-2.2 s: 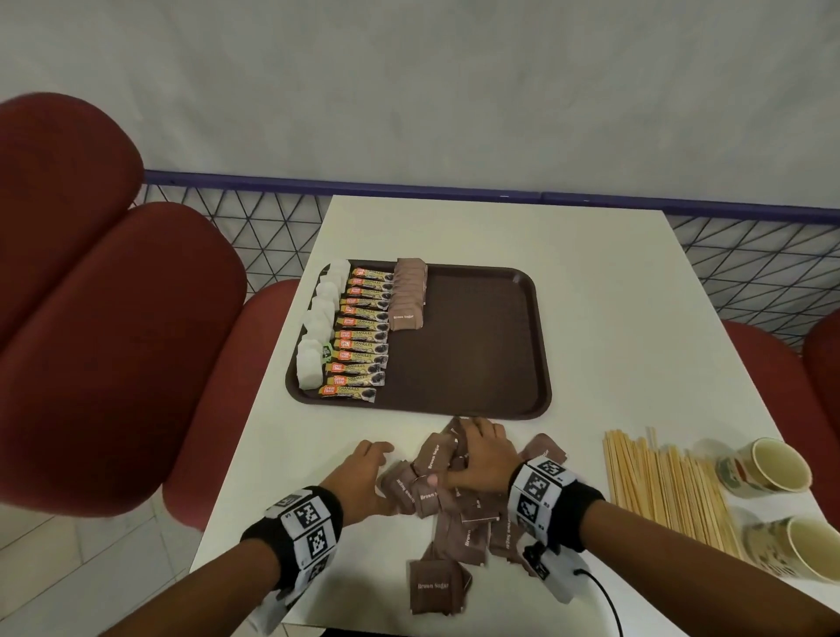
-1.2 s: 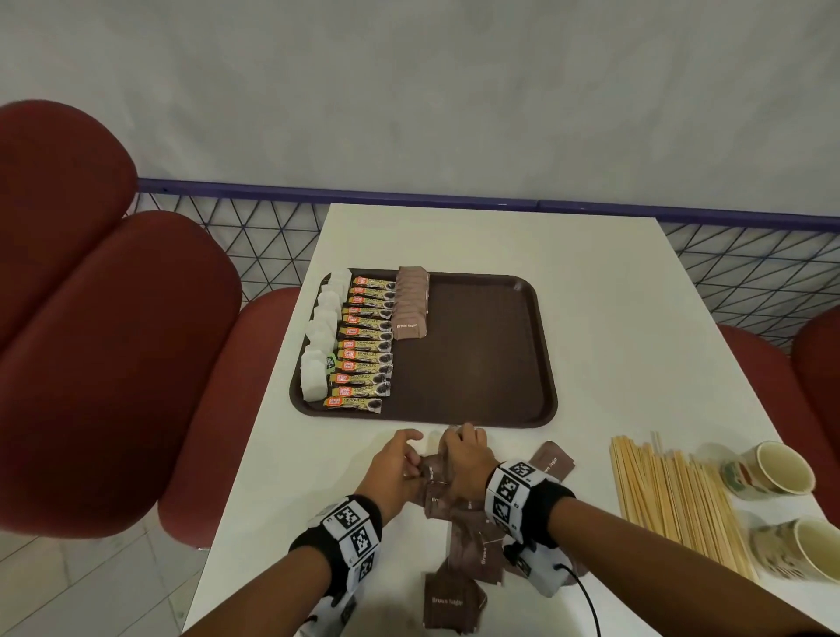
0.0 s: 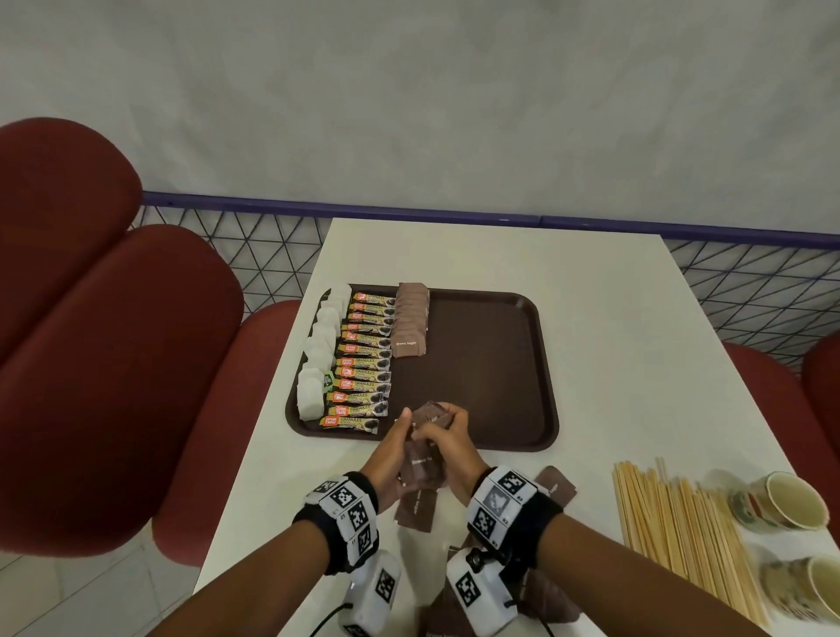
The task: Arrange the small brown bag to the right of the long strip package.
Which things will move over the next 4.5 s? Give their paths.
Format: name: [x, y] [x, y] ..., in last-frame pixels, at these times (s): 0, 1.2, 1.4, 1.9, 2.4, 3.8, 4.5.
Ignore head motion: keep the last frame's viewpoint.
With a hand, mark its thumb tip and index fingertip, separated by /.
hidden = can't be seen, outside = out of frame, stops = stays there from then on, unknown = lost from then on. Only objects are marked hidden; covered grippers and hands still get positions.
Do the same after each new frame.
bunch of brown sugar packets: [424, 448] [385, 424] [374, 422] [333, 424] [315, 428] [355, 410] [332, 417]
brown sugar packet: hidden [416, 411] [421, 396] [420, 354] [408, 354] [403, 351] hidden
left hand: [409, 410]/[444, 422] [403, 419]/[399, 399] [388, 414]/[385, 395] [346, 415]/[348, 401] [326, 418]/[332, 404] [362, 395]/[367, 384] [335, 406]/[340, 395]
right hand: [410, 434]/[430, 406] [420, 409]/[421, 400] [432, 392]/[434, 387] [428, 357]/[432, 352] [421, 356]/[424, 352] [360, 425]/[383, 403] [423, 369]/[425, 365]

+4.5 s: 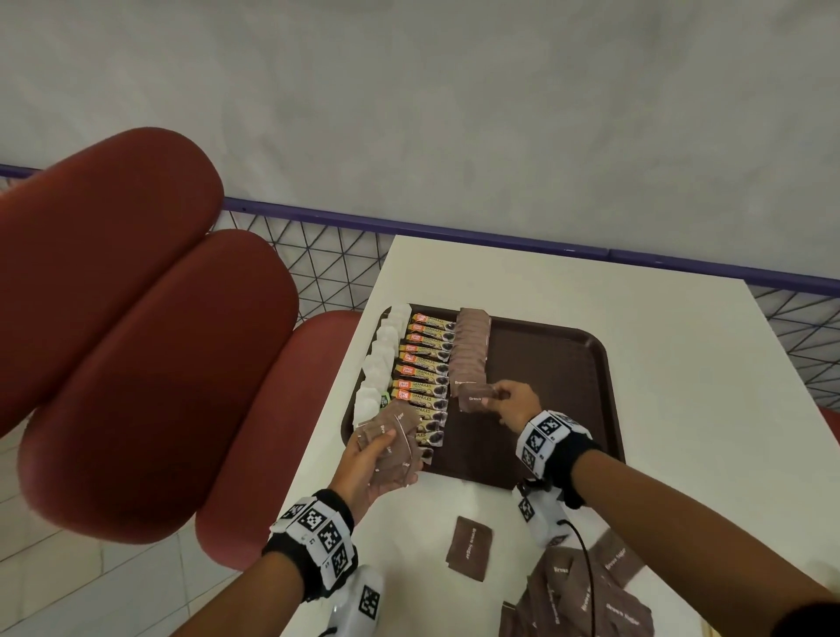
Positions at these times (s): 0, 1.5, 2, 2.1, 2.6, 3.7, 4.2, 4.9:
brown sugar packet: hidden hidden [418, 425] [414, 428] [427, 420] [466, 404] [464, 396] hidden
left hand: [395, 432]/[400, 422] [415, 430]/[419, 423] [404, 429]/[412, 420] [403, 435]/[411, 424] [406, 436]/[411, 423] [382, 431]/[382, 415] [399, 434]/[393, 414] [401, 451]/[406, 427]
right hand: [483, 403]/[484, 397] [418, 447]/[423, 409] [420, 440]/[425, 421] [424, 440]/[423, 421] [428, 433]/[427, 428] [466, 409]/[485, 398] [446, 399]/[454, 392] [450, 413]/[454, 410]

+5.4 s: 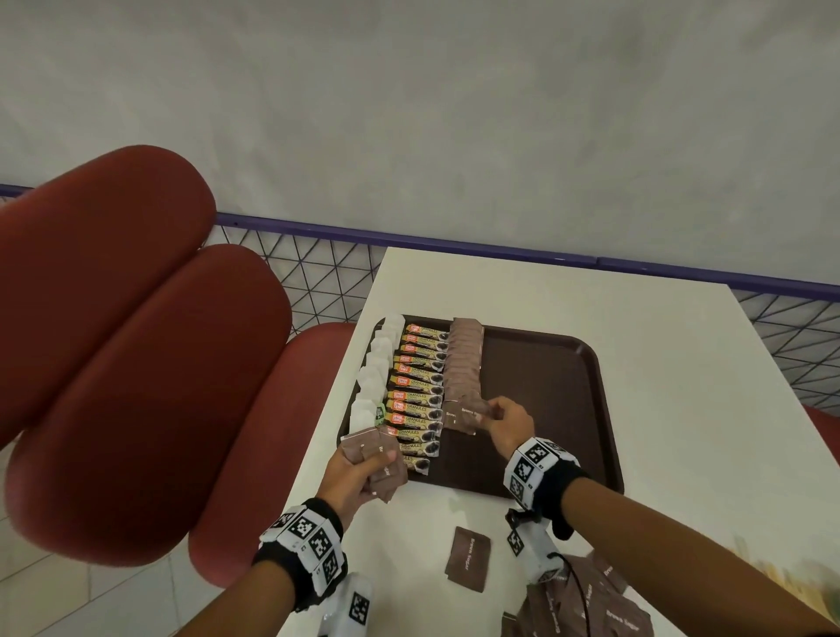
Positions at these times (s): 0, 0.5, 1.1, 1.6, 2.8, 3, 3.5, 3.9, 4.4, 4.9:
bunch of brown sugar packets: [374, 461] [379, 453] [391, 450] [401, 455] [379, 445] [385, 444] [400, 444] [399, 456] [388, 449] [384, 448]
brown sugar packet: hidden hidden hidden [425, 441] [459, 430] [460, 431] hidden hidden hidden hidden
brown sugar packet: hidden hidden hidden hidden hidden hidden hidden [446, 426] [462, 440] [456, 438]
left hand: [394, 455]/[392, 437] [384, 447]/[384, 427] [400, 445]/[391, 419] [409, 444]/[405, 424] [384, 446]/[377, 420] [391, 445]/[381, 418] [413, 444]/[399, 418] [404, 454]/[397, 426] [394, 446]/[381, 425] [383, 446]/[378, 426]
right hand: [478, 416]/[480, 411] [470, 427]/[476, 417] [455, 417]/[465, 404] [420, 448]/[433, 443] [469, 429]/[482, 419] [466, 430]/[487, 416] [422, 432]/[432, 431] [453, 435]/[457, 432] [467, 439]/[469, 429] [460, 430]/[475, 396]

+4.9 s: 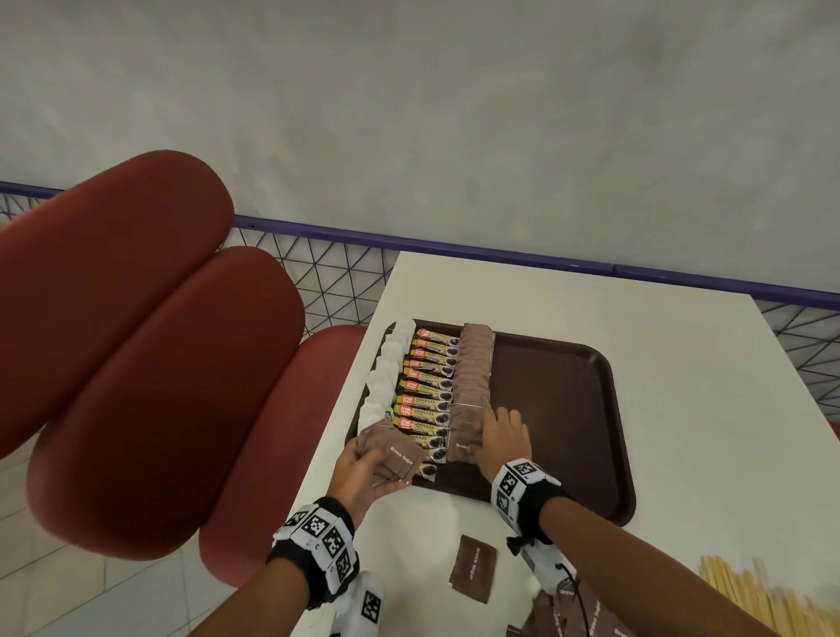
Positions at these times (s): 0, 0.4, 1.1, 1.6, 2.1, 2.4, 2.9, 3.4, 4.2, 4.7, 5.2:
bunch of brown sugar packets: [391, 453] [405, 454] [400, 457] [388, 455] [388, 456] [399, 459] [404, 463] [397, 457] [398, 451] [409, 455] hidden
left hand: [390, 450]/[386, 431] [407, 453]/[396, 428] [408, 458]/[404, 437] [396, 458]/[388, 433] [389, 459]/[386, 433] [404, 459]/[393, 431] [408, 462]/[409, 446] [404, 461]/[392, 439] [412, 451]/[399, 425] [419, 449]/[413, 431] [390, 458]/[393, 451]
right hand: [468, 437]/[484, 403] [452, 428]/[464, 423] [469, 441]/[475, 436] [472, 445]/[475, 435] [471, 441]/[470, 412] [448, 443]/[454, 426] [452, 461]/[454, 457] [473, 457]/[475, 449] [452, 435]/[454, 419] [427, 457]/[424, 445] [475, 450]/[477, 448]

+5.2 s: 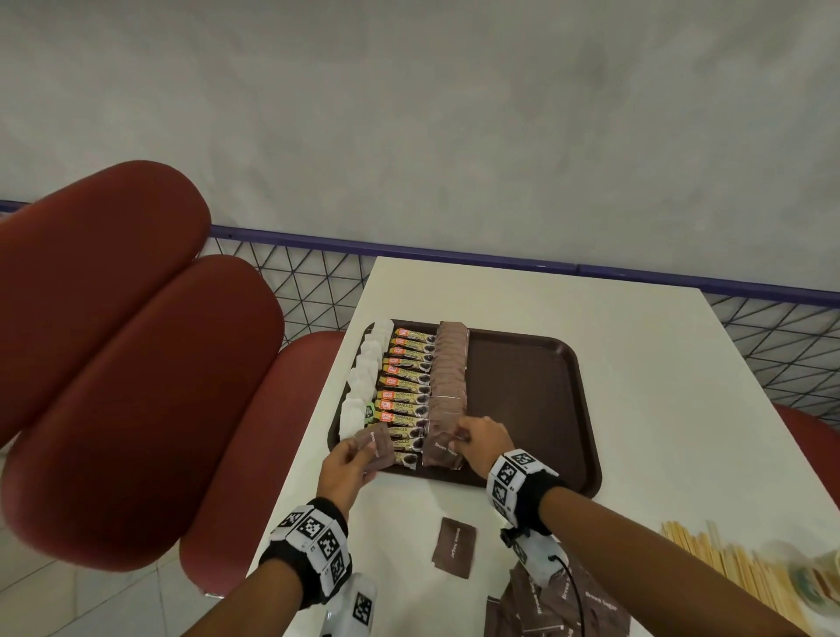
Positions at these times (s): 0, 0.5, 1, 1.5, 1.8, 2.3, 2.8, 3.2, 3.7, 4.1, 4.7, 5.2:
pile of brown sugar packets: [554, 607] [554, 607] [554, 607] [554, 607] [554, 607] [554, 607] [554, 607] [554, 607] [546, 622] [523, 603] [499, 576] [486, 574]
brown sugar packet: [454, 546] [454, 546] [454, 546] [454, 546] [454, 546] [454, 546] [454, 546] [454, 546] [461, 547] [469, 542] [439, 540] [440, 532]
brown sugar packet: [375, 447] [369, 455] [385, 440] [427, 404] [450, 361] [487, 337] stops
left hand: [372, 448]/[375, 441] [366, 452]/[365, 446] [376, 435]/[375, 431] [416, 408]/[411, 402] [418, 391]/[415, 383] [390, 390]/[389, 383] [390, 402]/[393, 395] [435, 497]/[442, 481] outside/[477, 526] outside/[499, 534] [455, 595]/[447, 501] [454, 553]/[443, 498]
right hand: [453, 437]/[455, 435] [445, 440]/[438, 433] [437, 443]/[436, 417] [435, 414]/[440, 407] [459, 370]/[461, 367] [498, 341]/[503, 343] [505, 334]/[513, 336] [539, 435]/[538, 428] outside/[566, 520] [570, 617]/[554, 537] [554, 591]/[566, 520] [512, 536]/[531, 498]

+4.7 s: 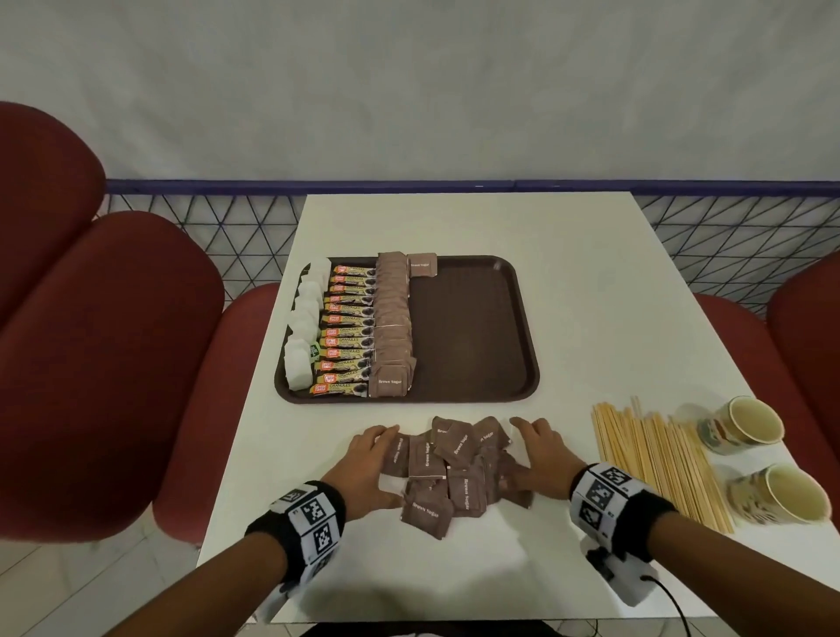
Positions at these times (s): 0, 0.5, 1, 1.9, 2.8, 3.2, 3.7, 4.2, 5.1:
pile of brown sugar packets: [455, 475] [443, 475] [441, 500] [450, 474] stops
bunch of brown sugar packets: hidden [437, 434] [424, 439] [416, 402] [397, 387] [355, 371] [344, 352] [333, 350] [323, 334]
brown sugar packet: hidden hidden hidden hidden hidden [378, 374] [408, 331] [430, 265] [423, 267]
left hand: [411, 496]/[398, 419] [407, 462]/[394, 417] [408, 467]/[404, 423] [357, 389]/[364, 385] [409, 371]/[421, 375] [367, 365]/[373, 353] [353, 337]/[363, 334] [340, 346]/[354, 333] [339, 335]/[343, 316]
right hand: [500, 476]/[509, 417] [460, 438]/[478, 404] [429, 449]/[443, 414] [405, 420]/[410, 385] [388, 386]/[400, 349] [382, 367]/[385, 349] [422, 337]/[423, 329] [437, 271]/[440, 265] [430, 265]/[444, 257]

